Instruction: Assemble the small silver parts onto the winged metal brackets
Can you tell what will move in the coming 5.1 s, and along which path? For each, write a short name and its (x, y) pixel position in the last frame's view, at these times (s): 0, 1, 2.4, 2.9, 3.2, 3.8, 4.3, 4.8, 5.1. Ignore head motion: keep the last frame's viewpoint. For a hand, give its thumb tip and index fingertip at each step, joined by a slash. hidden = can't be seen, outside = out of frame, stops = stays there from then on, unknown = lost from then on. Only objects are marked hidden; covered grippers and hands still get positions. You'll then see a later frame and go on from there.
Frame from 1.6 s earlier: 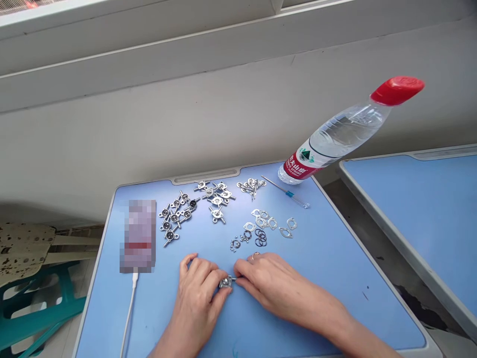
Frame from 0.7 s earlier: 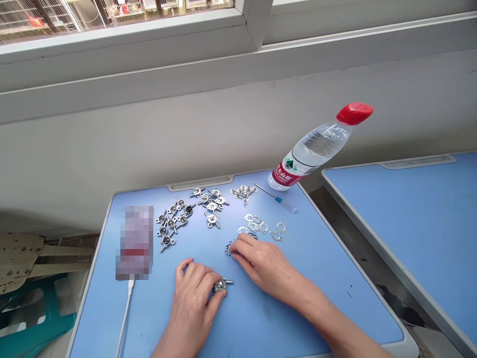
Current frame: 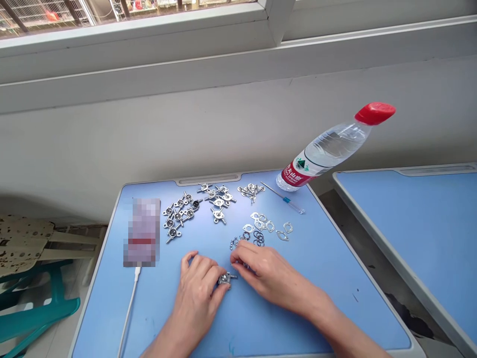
right hand: (238, 259)/(234, 267) (243, 260)/(234, 267) (238, 277)/(222, 282) (238, 272)/(221, 269) (242, 274)/(220, 269) (236, 285)/(220, 281) (241, 281)/(219, 277) (242, 280)/(240, 289) (244, 287)/(222, 279)

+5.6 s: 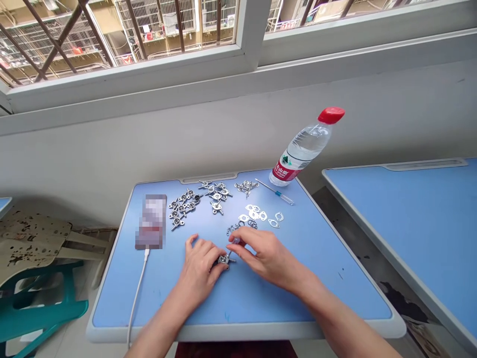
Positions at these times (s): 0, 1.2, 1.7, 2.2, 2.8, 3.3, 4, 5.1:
left hand: (224, 260)/(226, 258) (220, 258)/(223, 257) (219, 259)/(219, 260) (218, 258)/(220, 260) (217, 256)/(218, 265) (219, 260)/(222, 258) stops
right hand: (230, 243)/(228, 248) (235, 247)/(224, 254) (226, 254)/(219, 262) (225, 255)/(218, 261) (216, 257)/(213, 268) (221, 254)/(208, 255) (220, 255)/(207, 259) (223, 252)/(212, 259)

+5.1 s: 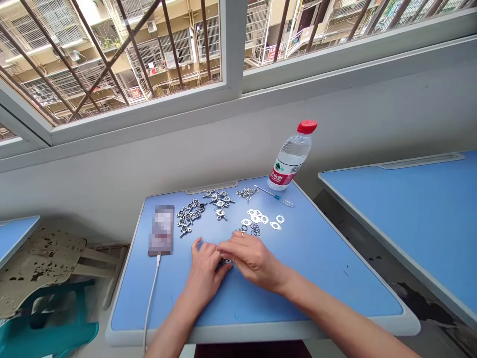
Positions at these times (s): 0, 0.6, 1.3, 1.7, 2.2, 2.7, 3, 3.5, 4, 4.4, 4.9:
right hand: (226, 248)/(217, 255) (234, 239)/(225, 243) (228, 243)/(226, 252) (228, 238)/(228, 243) (232, 242)/(223, 251) (230, 239)/(227, 249) (231, 239)/(225, 245) (230, 246)/(224, 253) (228, 251)/(219, 255) (229, 252)/(218, 260) (223, 252)/(221, 263)

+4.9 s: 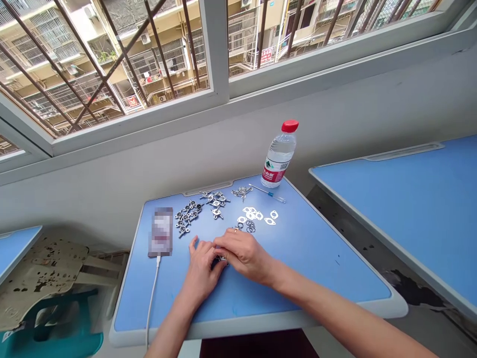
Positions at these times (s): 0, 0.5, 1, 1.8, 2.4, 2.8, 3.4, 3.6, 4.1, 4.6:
winged metal bracket: (222, 258) (224, 257) (224, 258) (222, 257) (222, 256) (221, 257) (225, 255) (225, 254) (231, 239) (222, 241)
small thin screwdriver: hidden (227, 247) (227, 248) (226, 248) (225, 252) (225, 249) (227, 249) (227, 249) (244, 251) (262, 253)
right hand: (218, 247)/(217, 258) (226, 236)/(223, 242) (226, 236)/(223, 244) (226, 238)/(225, 247) (224, 241)/(222, 252) (224, 237)/(224, 250) (224, 238)/(225, 250) (228, 239)/(220, 246) unknown

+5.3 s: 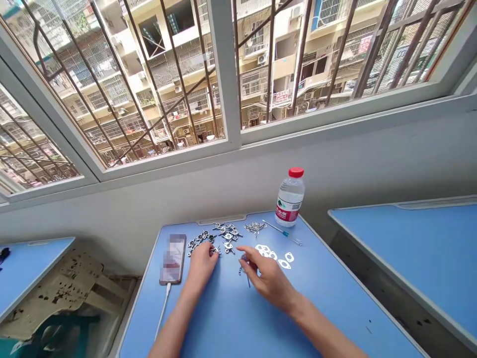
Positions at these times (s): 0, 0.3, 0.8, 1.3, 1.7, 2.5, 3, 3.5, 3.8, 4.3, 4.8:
winged metal bracket: (195, 259) (195, 259) (195, 259) (197, 262) (218, 285) (235, 289) stops
small thin screwdriver: (247, 272) (248, 274) (249, 276) (250, 274) (253, 271) (270, 248) (275, 253) (275, 244) (275, 239) hidden hidden
left hand: (214, 253)/(215, 253) (218, 247)/(218, 242) (189, 247)/(196, 244) (196, 269)/(200, 260) (211, 292)/(223, 280) (227, 293)/(238, 281) (225, 285)/(235, 280) (228, 288)/(237, 282) (228, 286)/(237, 281) stops
right hand: (243, 259)/(235, 250) (243, 259)/(236, 250) (244, 257)/(237, 249) (245, 256)/(239, 247) (248, 252)/(242, 243) (267, 233)/(264, 228) (271, 229)/(268, 225) (279, 230)/(275, 229) (268, 237)/(266, 240) (256, 230)/(261, 236) (263, 234)/(260, 236)

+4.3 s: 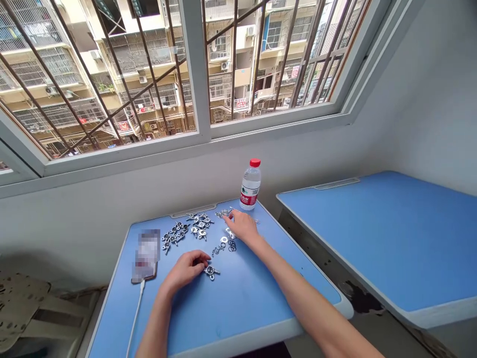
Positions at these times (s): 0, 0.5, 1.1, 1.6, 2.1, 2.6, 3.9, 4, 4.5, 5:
small silver part: hidden (229, 216) (213, 263) (208, 264) (208, 267) hidden hidden hidden hidden hidden
right hand: (225, 216)/(229, 221) (231, 219)/(228, 221) (218, 260)/(213, 267) (215, 261)/(208, 268) (214, 266)/(211, 272) (242, 232)/(240, 238) (226, 240)/(223, 245) (217, 249)/(215, 254) (213, 258)/(207, 265) (214, 269)/(211, 275)

